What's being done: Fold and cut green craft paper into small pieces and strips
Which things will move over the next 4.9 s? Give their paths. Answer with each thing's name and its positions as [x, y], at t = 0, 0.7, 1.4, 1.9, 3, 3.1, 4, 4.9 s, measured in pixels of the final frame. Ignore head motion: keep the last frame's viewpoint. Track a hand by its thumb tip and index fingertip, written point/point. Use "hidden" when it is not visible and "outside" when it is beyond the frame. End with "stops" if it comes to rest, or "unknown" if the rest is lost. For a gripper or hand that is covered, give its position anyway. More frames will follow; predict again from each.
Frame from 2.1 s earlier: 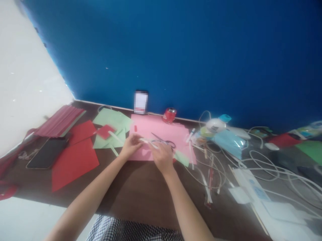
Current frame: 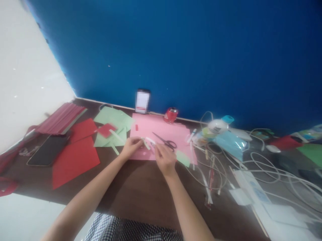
light green paper strip: [146, 143] [147, 145] [147, 145] [144, 140] [142, 138] [143, 137] hidden [147, 141]
left hand: [143, 141]/[145, 142] [144, 142]/[146, 146] [144, 141]/[146, 145] [139, 136]/[143, 136] [138, 133]/[142, 135] [139, 133]/[144, 135] [147, 146]/[150, 139] [147, 144]/[148, 147]
right hand: [156, 148]/[155, 142] [153, 149]/[151, 144] stops

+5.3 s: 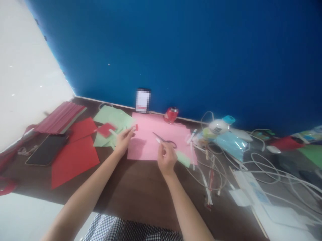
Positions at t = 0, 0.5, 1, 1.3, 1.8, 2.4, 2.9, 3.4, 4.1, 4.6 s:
light green paper strip: [113, 147] [113, 147] [131, 142] [142, 139] [148, 139] [150, 142] [152, 140] [148, 145] stops
small glue tube: [159, 141] [156, 144] [155, 143] [153, 142] [156, 142] [156, 141] [156, 142] [154, 144] [156, 144] [157, 147]
left hand: [133, 131]/[134, 126] [113, 138]/[115, 136] unknown
right hand: [162, 146]/[160, 143] [158, 147]/[156, 144] [157, 147]/[155, 144] [153, 149]/[149, 145] [151, 148]/[146, 144] [155, 147]/[151, 142] [157, 146]/[155, 140] [154, 148]/[152, 140] [156, 148]/[155, 138] [154, 148]/[155, 144]

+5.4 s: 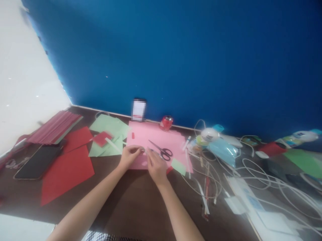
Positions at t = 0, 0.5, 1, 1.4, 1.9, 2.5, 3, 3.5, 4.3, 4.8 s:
left hand: [142, 149]/[143, 148] [138, 146]/[138, 146] [142, 151]/[143, 151] [139, 149]/[138, 150] [140, 150]/[138, 146] [143, 151]/[141, 147] [144, 151]/[142, 148] [144, 151]/[142, 149] [138, 147]/[136, 145] [137, 145]/[134, 144]

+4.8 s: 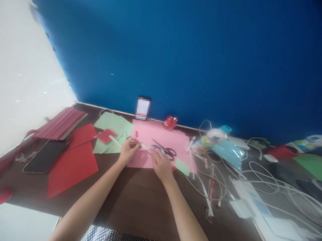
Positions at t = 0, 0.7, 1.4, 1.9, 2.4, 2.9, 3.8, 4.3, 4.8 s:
left hand: [140, 144]/[138, 143] [146, 149]/[147, 145] [140, 149]/[145, 145] [138, 149]/[144, 144] [143, 149]/[146, 148] [143, 147]/[145, 148] [141, 143]/[143, 149] [143, 148]/[147, 144] [143, 147]/[143, 153]

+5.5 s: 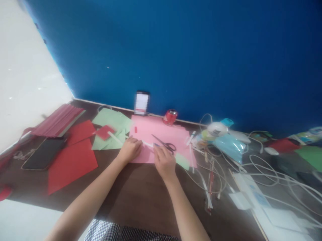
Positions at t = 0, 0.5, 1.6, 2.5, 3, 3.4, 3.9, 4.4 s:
left hand: [140, 144]/[140, 148] [141, 145]/[141, 148] [142, 145]/[141, 148] [144, 142]/[145, 141] stops
right hand: [156, 150]/[154, 145] [157, 150]/[155, 144] [163, 148]/[161, 143] [156, 153]/[155, 147] [153, 153]/[152, 149] [152, 153]/[150, 149] [151, 154]/[149, 150] [148, 155]/[146, 151]

